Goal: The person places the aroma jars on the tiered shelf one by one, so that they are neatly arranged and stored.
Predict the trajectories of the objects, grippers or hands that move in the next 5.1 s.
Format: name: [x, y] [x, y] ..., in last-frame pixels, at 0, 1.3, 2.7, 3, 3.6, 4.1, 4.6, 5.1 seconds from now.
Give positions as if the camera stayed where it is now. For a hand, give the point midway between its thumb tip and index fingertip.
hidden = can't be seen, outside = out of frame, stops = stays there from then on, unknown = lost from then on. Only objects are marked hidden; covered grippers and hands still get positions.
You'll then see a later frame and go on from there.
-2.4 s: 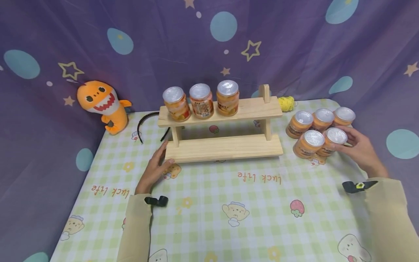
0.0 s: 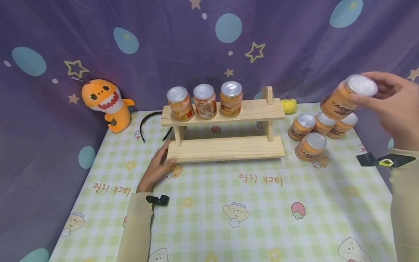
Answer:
orange aroma jar with silver lid: [348, 97] [287, 84] [260, 97] stops
right hand: [351, 87] [283, 75] [254, 87] [255, 86] [279, 77] [305, 82] [326, 96] [325, 122]

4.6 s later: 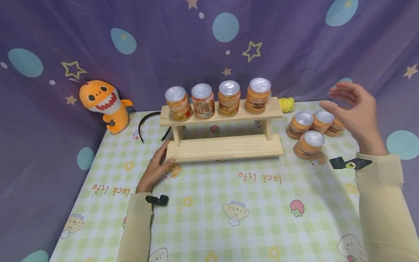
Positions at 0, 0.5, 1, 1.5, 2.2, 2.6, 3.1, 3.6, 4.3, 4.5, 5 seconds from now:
orange aroma jar with silver lid: [308, 145] [308, 145] [308, 145] [309, 145] [309, 145] [309, 146] [312, 140] [302, 135] [277, 130] [267, 129] [244, 130]
right hand: [323, 94] [323, 120] [312, 134] [307, 138] [307, 139] [307, 139] [310, 134] [300, 127] [274, 123] [263, 122] [238, 124]

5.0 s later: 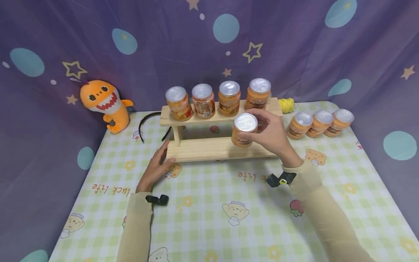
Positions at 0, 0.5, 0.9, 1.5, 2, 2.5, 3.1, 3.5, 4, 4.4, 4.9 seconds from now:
orange aroma jar with silver lid: [244, 130] [227, 132] [211, 135] [194, 136] [186, 141] stops
right hand: [238, 124] [220, 126] [203, 130] [185, 132] [177, 136] [173, 138] [176, 137] [193, 132] [218, 129] [246, 127] [284, 122]

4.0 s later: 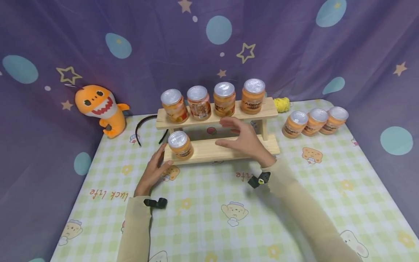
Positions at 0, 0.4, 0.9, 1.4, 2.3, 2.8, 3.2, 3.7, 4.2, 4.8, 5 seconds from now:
orange aroma jar with silver lid: [334, 120] [334, 120] [334, 120] [334, 120] [334, 120] [333, 120] [333, 120] [333, 120] [335, 121] [345, 117] [348, 115]
right hand: [214, 131] [242, 128] [280, 121] [321, 114] [336, 109] [331, 112] [330, 112] [329, 113] [332, 114] [343, 110] [348, 106]

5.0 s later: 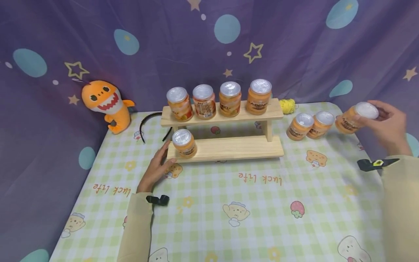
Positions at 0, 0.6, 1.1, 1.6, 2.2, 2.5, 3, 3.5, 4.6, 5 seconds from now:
orange aroma jar with silver lid: [356, 118] [357, 115] [352, 115] [331, 118] [299, 122] [282, 123] [253, 129] [236, 133] [211, 139] [208, 142]
right hand: [355, 110] [356, 107] [351, 106] [328, 110] [294, 115] [277, 116] [245, 122] [227, 127] [201, 135] [198, 136]

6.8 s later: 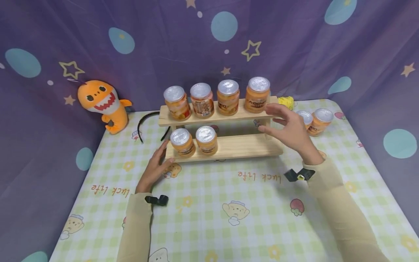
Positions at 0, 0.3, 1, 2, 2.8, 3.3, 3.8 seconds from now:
orange aroma jar with silver lid: [320, 122] [320, 122] [320, 122] [320, 122] [319, 122] [321, 123] [331, 121]
right hand: [259, 117] [282, 112] [318, 108] [317, 112] [316, 115] [320, 116] [330, 115]

